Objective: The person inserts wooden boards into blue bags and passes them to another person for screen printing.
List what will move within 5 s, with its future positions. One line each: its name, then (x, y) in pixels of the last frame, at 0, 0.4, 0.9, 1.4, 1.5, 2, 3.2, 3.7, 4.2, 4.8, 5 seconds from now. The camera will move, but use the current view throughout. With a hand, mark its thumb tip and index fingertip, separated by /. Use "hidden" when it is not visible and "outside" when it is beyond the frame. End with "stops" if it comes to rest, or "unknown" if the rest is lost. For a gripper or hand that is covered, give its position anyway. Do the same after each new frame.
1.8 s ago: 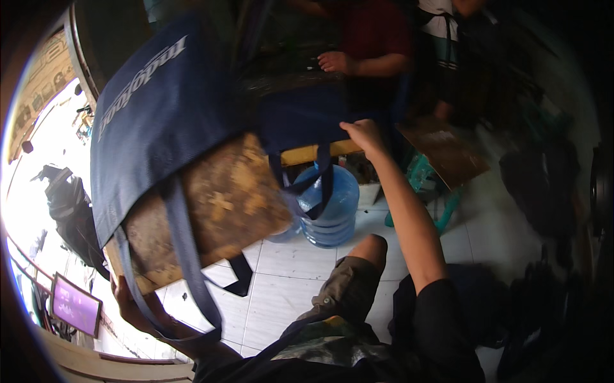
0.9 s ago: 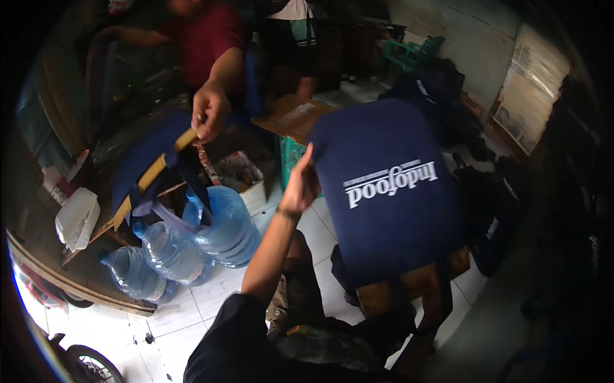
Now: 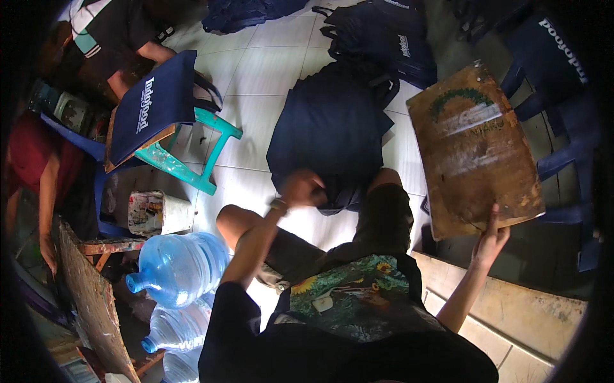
stained brown wooden board: (473, 153) (456, 193) (421, 228) (390, 211) (386, 208) (377, 187) (355, 249) (215, 308) (140, 341) (130, 342) (130, 342)
navy blue tote bag: (328, 134) (329, 134) (333, 123) (330, 123) (324, 122) (328, 119) (336, 158) (107, 281) (102, 320) (99, 327) (99, 327)
left hand: (312, 195)/(306, 181) (327, 211)/(329, 205) (330, 152)/(328, 159) (313, 169)/(309, 177) (315, 174)/(312, 180) (311, 162)/(309, 164) (294, 237)/(297, 232) (179, 376)/(165, 369) outside/(142, 382) (158, 379)/(143, 381) (240, 347)/(238, 347)
right hand: (496, 210)/(494, 203) (511, 227)/(508, 222) (488, 232)/(484, 225) (441, 208)/(440, 201) (440, 207)/(437, 201) (405, 214)/(405, 209) (407, 224)/(401, 211) (190, 255)/(207, 250) (124, 306)/(108, 287) (130, 313)/(118, 306) (143, 310)/(130, 307)

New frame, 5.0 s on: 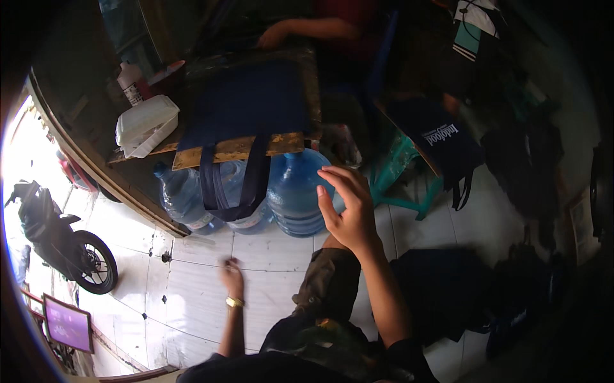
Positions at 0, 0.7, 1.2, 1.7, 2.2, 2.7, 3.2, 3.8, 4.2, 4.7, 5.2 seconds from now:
yellow wooden board: hidden (260, 44) (375, 165) (475, 289) outside outside outside (398, 365) (404, 360) (419, 351) (391, 324)
navy blue tote bag: hidden (249, 39) (300, 114) (463, 196) (431, 141) stops
navy blue tote bag: hidden hidden hidden hidden (454, 303) (444, 297) (451, 303) (463, 303) (448, 292) (457, 289) (458, 290)
left hand: (232, 260)/(231, 257) (316, 296)/(327, 286) (317, 259)/(312, 245) (423, 143)/(428, 146) (430, 182)/(418, 161) (374, 310)/(380, 312) (402, 309)/(402, 309) (434, 310)/(425, 312) (404, 289)/(396, 293) (412, 286)/(408, 287) (409, 268)/(415, 263)
right hand: (323, 189)/(325, 173) (300, 56)/(289, 66) (385, 155)/(380, 143) (467, 325)/(472, 315) outside outside outside outside outside (398, 370)/(402, 368) (453, 324)/(446, 326)

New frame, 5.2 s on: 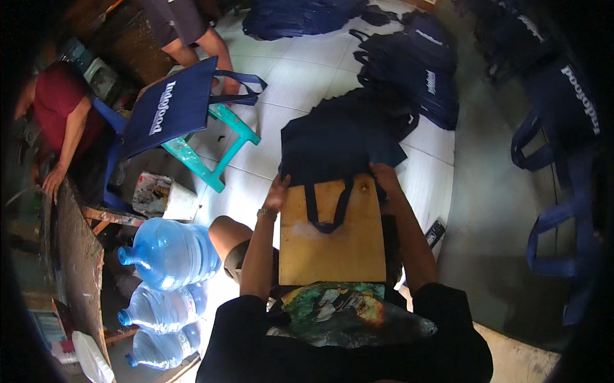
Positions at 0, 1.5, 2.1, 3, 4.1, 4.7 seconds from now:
stained brown wooden board: hidden hidden hidden hidden (280, 250) (270, 164)
yellow wooden board: (332, 230) (117, 316) (88, 314) stops
navy blue tote bag: hidden hidden hidden hidden (179, 188) (167, 94)
navy blue tote bag: (338, 144) (81, 301) (69, 304) (66, 297) stops
left hand: (285, 185)/(286, 175) (115, 356)/(111, 351) (95, 342)/(97, 343) (264, 258)/(234, 257) (166, 288)/(173, 262) (121, 121)/(127, 120)
right hand: (373, 164)/(372, 169) (97, 238)/(109, 241) (151, 228)/(152, 228) (90, 253)/(85, 250) (284, 180)/(276, 171) (374, 169)/(364, 152)

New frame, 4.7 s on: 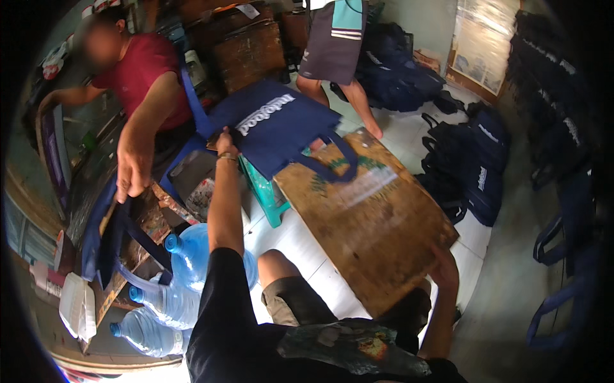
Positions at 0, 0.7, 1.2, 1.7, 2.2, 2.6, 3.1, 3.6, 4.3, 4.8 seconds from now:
stained brown wooden board: (366, 220) (488, 313) (448, 339) (411, 322) (471, 344) (476, 342) (477, 342) (445, 333) (421, 301) (416, 301)
navy blue tote bag: (273, 123) (261, 130) stops
navy blue tote bag: hidden (395, 233) (401, 225) (408, 223) (405, 239) (394, 241) (396, 236) (401, 226) (404, 225) (398, 225)
left hand: (225, 124)/(229, 127) (377, 297)/(381, 294) (391, 261)/(390, 262) (402, 237)/(398, 244) (389, 306)/(406, 301) (378, 304)/(384, 290) (376, 290)/(379, 286) (381, 251)/(385, 249) (366, 270)/(384, 259) (361, 271)/(359, 264)
right hand: (434, 246)/(429, 231) (512, 354)/(513, 349) (500, 353)/(500, 349) (460, 330)/(457, 325) (511, 354)/(512, 350) (517, 353)/(519, 349) (517, 355)/(520, 350) (509, 338)/(510, 333) (470, 299)/(465, 296) (464, 308)/(461, 302)

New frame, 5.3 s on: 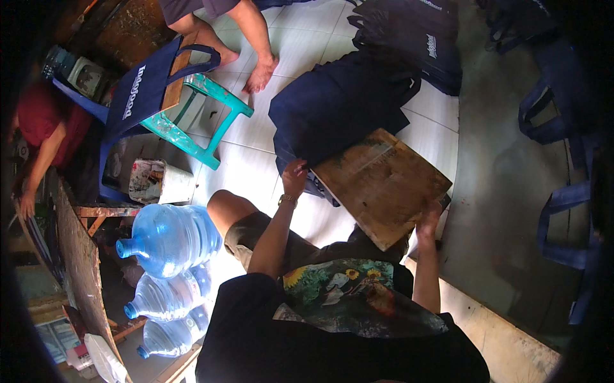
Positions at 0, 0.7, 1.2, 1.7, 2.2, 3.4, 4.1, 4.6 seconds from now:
stained brown wooden board: (380, 187) (337, 184) (331, 219) (339, 232) (210, 286) (72, 312) hidden hidden
yellow wooden board: hidden hidden hidden (119, 274) (121, 282) (301, 169) (352, 131) (447, 185)
navy blue tote bag: hidden hidden (31, 259) (31, 259) (86, 270) (151, 68) (201, 53) (165, 90)
navy blue tote bag: (336, 110) (335, 100) (310, 130) (303, 112) (88, 246) (46, 289) hidden hidden
left hand: (305, 169)/(303, 159) (285, 136)/(289, 135) (271, 200)/(277, 196) (271, 245)/(274, 228) (123, 328)/(117, 317) (227, 268)/(214, 249) (116, 93)/(127, 91) (300, 173)/(301, 158)
right hand: (429, 200)/(429, 189) (417, 151)/(412, 158) (377, 164)/(377, 169) (388, 196)/(390, 176) (255, 80)/(245, 63) (282, 101)/(270, 85) (449, 167)/(434, 150) (468, 245)/(472, 235)

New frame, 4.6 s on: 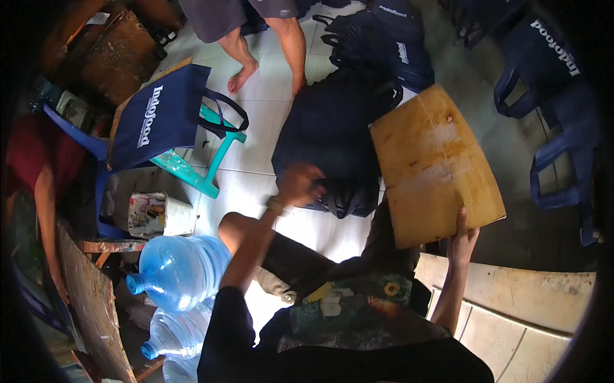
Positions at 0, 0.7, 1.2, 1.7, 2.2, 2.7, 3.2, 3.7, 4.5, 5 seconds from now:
yellow wooden board: (435, 168) (398, 246) (415, 249) (445, 248) (440, 252) (386, 250) (395, 235) (391, 234) (355, 222) (338, 260)
navy blue tote bag: (326, 134) (331, 124) (324, 140) (322, 148) (324, 150) (328, 144) (322, 150) (321, 149) (321, 141) (314, 167)
left hand: (295, 188)/(294, 174) (332, 154)/(333, 154) (328, 184)/(330, 182) (327, 210)/(332, 203) (332, 201)/(329, 201) (337, 193)/(339, 191) (316, 209)/(317, 217) (310, 202)/(307, 198) (285, 189)/(285, 189) (286, 223)/(280, 219)
right hand: (467, 213)/(468, 204) (463, 253)/(463, 240) (464, 256)/(464, 245) (493, 267)/(492, 258) (494, 266)/(497, 256) (444, 232)/(440, 226) (440, 224)/(440, 219) (437, 223)/(439, 217) (412, 226)/(403, 223) (371, 194)/(367, 194)

